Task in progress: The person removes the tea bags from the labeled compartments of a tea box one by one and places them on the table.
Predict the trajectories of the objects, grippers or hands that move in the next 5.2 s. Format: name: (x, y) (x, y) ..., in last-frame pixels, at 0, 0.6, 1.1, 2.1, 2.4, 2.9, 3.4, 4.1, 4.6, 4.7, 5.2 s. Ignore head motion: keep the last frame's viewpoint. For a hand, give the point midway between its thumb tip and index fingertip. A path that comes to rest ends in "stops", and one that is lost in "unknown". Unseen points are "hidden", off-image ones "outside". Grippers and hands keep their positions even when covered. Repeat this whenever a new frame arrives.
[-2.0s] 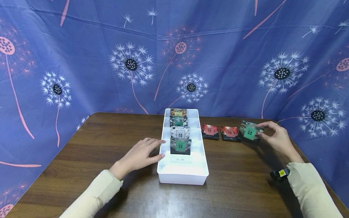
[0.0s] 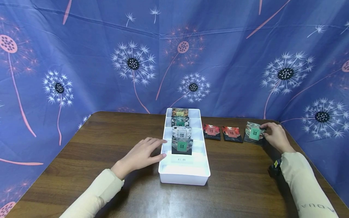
right hand: (269, 131) (267, 132) (266, 132) (260, 129) (253, 131) (241, 136) (227, 140) (212, 141) (201, 143) (199, 143) (194, 144)

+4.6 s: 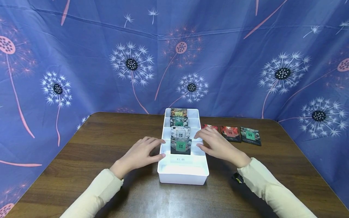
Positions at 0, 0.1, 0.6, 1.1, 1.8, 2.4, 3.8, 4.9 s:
green tea bag packet: (181, 147) (181, 147) (181, 147) (181, 147) (181, 147) (182, 146) (198, 129) (219, 132)
right hand: (199, 143) (198, 143) (193, 143) (192, 145) (192, 148) (192, 146) (210, 128) (231, 131)

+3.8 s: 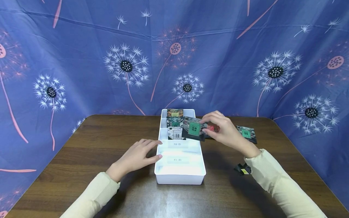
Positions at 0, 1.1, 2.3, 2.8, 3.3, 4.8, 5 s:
green tea bag packet: (194, 129) (215, 132) (210, 146) (210, 147) (210, 147) stops
right hand: (205, 127) (226, 130) (219, 143) (219, 143) (218, 143) (216, 138) (212, 136)

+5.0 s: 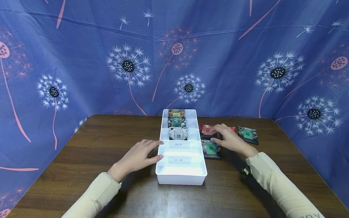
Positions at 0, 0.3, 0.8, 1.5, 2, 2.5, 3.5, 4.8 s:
right hand: (214, 137) (208, 137) (200, 135) (193, 132) (190, 132) (189, 134) (188, 135) (192, 128)

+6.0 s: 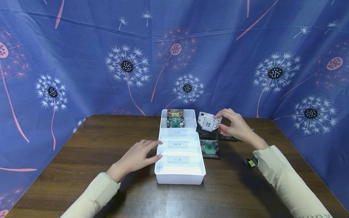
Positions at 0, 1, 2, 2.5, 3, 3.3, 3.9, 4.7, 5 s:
white tea bag packet: (208, 125) (228, 137) (232, 146) (231, 145) (229, 147) stops
right hand: (220, 122) (241, 136) (245, 143) (244, 144) (241, 145) (241, 146) (241, 146) (239, 141) (234, 139)

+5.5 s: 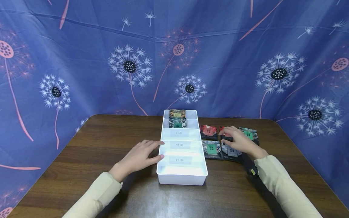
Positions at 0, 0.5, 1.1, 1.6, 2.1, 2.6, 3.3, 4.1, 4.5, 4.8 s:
right hand: (224, 139) (213, 134) (203, 125) (194, 122) (189, 122) (187, 122) (186, 123) stops

